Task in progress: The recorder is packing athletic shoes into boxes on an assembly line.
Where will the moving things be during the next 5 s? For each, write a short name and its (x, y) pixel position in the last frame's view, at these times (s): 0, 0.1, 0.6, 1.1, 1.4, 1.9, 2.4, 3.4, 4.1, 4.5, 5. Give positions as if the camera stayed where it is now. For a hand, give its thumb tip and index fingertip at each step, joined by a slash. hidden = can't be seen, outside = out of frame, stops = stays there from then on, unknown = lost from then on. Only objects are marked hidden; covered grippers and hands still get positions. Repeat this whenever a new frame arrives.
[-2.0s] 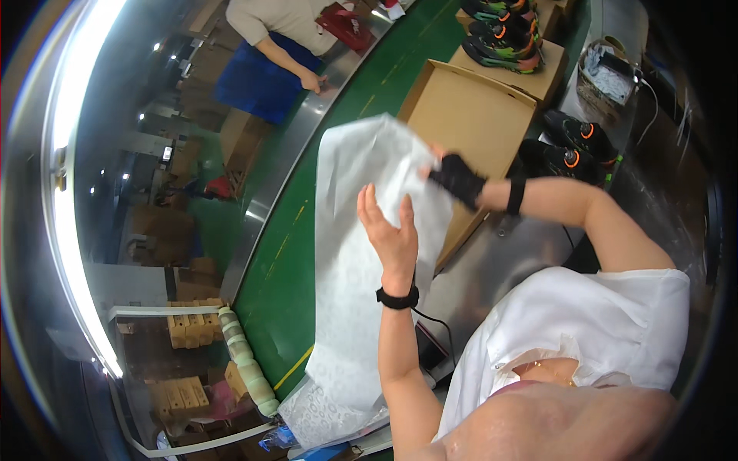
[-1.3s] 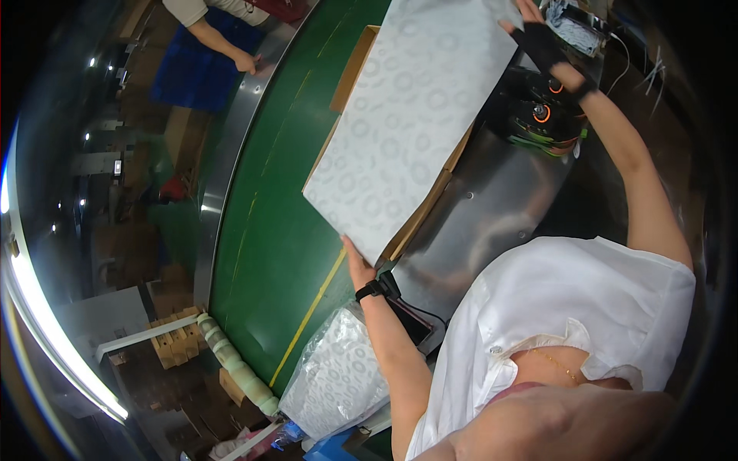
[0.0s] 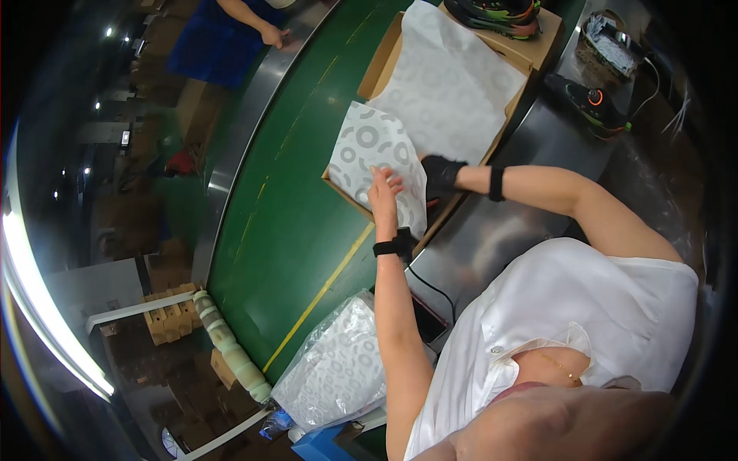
brown cardboard shoebox: (421, 156) (421, 156) (421, 156) (421, 156) (421, 156) (421, 156) (401, 159) (459, 155) (519, 156) (523, 158) (511, 164)
white patterned tissue sheet: (421, 115) (420, 120) (440, 100) (451, 101) (451, 101) (451, 101) (451, 101) hidden hidden hidden hidden
black and green sneaker: (588, 105) (588, 105) (601, 107) (588, 143) (516, 196) (404, 147) (395, 160) hidden hidden hidden hidden
left hand: (388, 169)/(395, 168) (413, 169)/(407, 160) (450, 136)/(422, 120) (508, 162)/(482, 133) (523, 223)/(499, 180) (396, 146)/(414, 154) (350, 209)/(364, 199) (430, 205)/(415, 192) (537, 240)/(531, 231) (532, 253)/(530, 240) (528, 248)/(521, 237)
right hand: (413, 191)/(404, 173) (441, 128)/(436, 112) (614, 106)/(625, 90) (604, 147)/(609, 122) (528, 204)/(512, 177) (522, 196)/(508, 173) (478, 160)/(468, 133) (530, 169)/(507, 164) (572, 161)/(560, 158) (585, 159)/(573, 161) (573, 167)/(558, 167)

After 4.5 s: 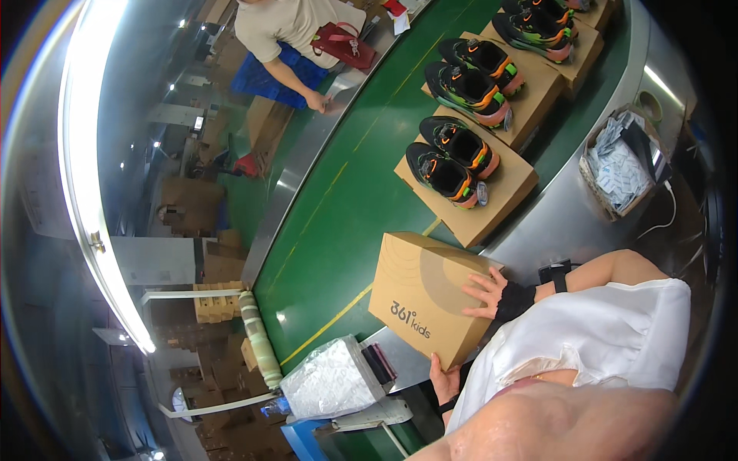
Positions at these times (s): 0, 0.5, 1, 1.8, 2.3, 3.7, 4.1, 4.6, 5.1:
brown cardboard shoebox: (436, 297) (431, 297) (405, 318) hidden hidden hidden hidden hidden hidden
brown cardboard shoebox: (468, 181) (468, 181) (468, 181) (468, 181) (468, 181) (453, 190) (448, 179) (495, 113) (475, 122)
pair of black and green sneakers: (452, 160) (452, 160) (452, 160) (452, 160) (447, 168) (496, 289) stops
brown cardboard shoebox: (507, 95) (507, 95) (507, 95) (507, 95) (507, 95) (500, 115) (533, 127) (548, 81) (548, 81)
left hand: (434, 358)/(444, 347) (432, 354)/(442, 341) (403, 371)/(413, 355) (355, 414)/(359, 406) (388, 353)/(387, 347) (444, 232)/(432, 227) (445, 228)/(430, 223) (500, 159)/(470, 157) (499, 157)/(455, 142)
right hand: (481, 311)/(464, 313) (479, 309)/(465, 307) (470, 315)/(446, 309) (495, 143)/(484, 143) (454, 173)/(457, 161) (514, 123)/(520, 132) (549, 142)/(553, 150) (547, 162)/(543, 126) (521, 183)/(519, 146)

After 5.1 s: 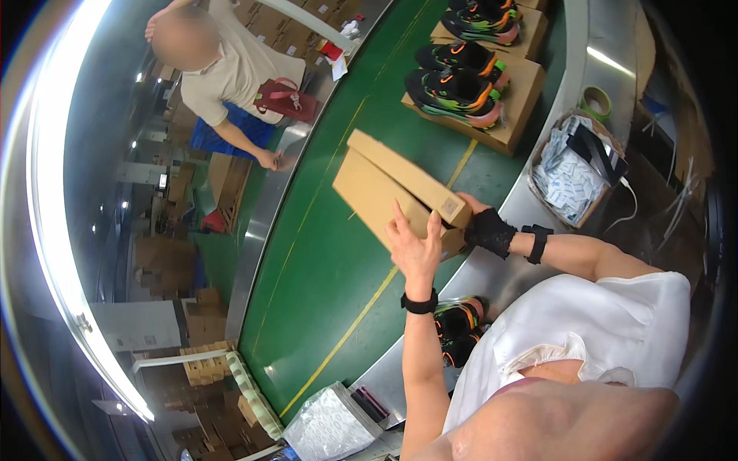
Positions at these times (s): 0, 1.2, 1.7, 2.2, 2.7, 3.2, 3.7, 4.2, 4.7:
brown cardboard shoebox: (401, 194) (401, 221) (405, 248) (398, 255) (386, 262) (378, 273) (392, 254) (357, 261) (357, 261)
small white desiccant packet: hidden hidden hidden hidden (416, 251) (368, 303) stops
white patterned tissue sheet: hidden hidden hidden hidden hidden hidden (330, 416) (320, 401) (347, 384)
dark red gift bag: (288, 100) (288, 100) (288, 100) (288, 100) (288, 100) (288, 100) (288, 100) (288, 100) (530, 137)
left hand: (433, 218)/(390, 208) (432, 248)/(420, 253) (433, 279)/(424, 282) (427, 277)/(420, 287) (422, 276)/(418, 276) (337, 403)/(339, 404) (342, 412)/(344, 413) (298, 405)/(302, 402) (333, 385)/(340, 386)
right hand: (463, 232)/(458, 194) (555, 199)/(550, 182) (574, 189)/(565, 177) (577, 173)/(578, 169) (418, 268)/(412, 250) (405, 327)/(403, 316) (408, 311)/(413, 308) (387, 372)/(366, 356) (528, 167)/(527, 171)

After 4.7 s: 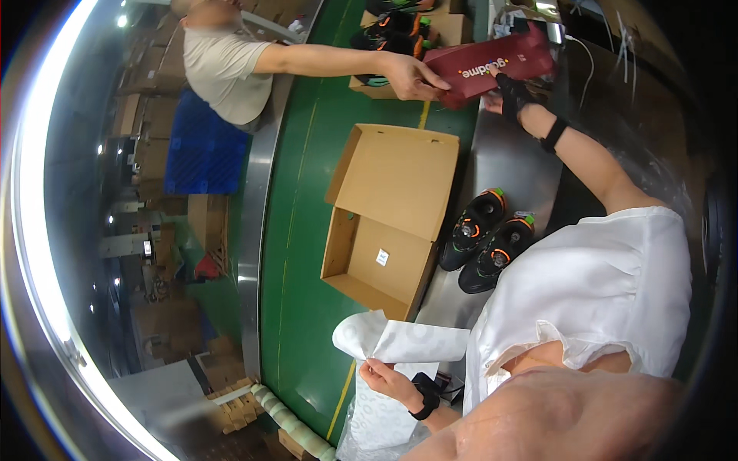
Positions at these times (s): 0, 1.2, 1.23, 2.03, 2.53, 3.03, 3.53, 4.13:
white patterned tissue sheet: (386, 352) (550, 243) (557, 241) (572, 263) (570, 291) (449, 315) (383, 224) (381, 207)
left hand: (371, 357)/(379, 358) (519, 218)/(518, 228) (532, 210)/(530, 220) (550, 223)/(543, 231) (554, 273)/(552, 271) (523, 359)/(452, 377) (423, 318)/(388, 327) (374, 325)/(386, 334)

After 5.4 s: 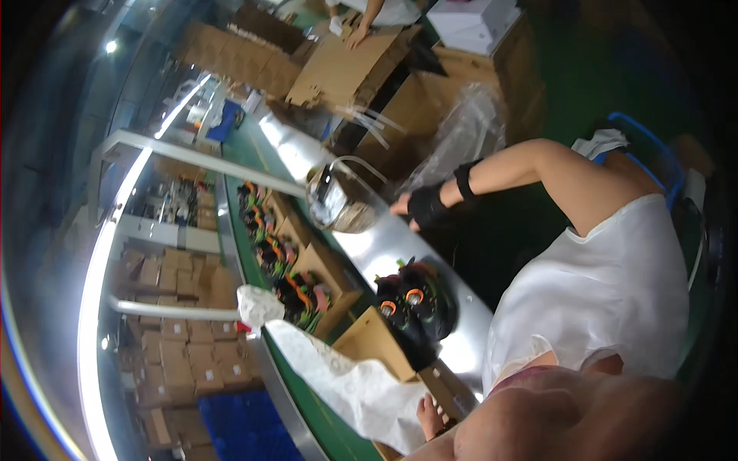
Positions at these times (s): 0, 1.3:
left hand: (428, 394)/(431, 393) (396, 423)/(390, 423)
right hand: (416, 233)/(395, 213) (422, 285)/(408, 288)

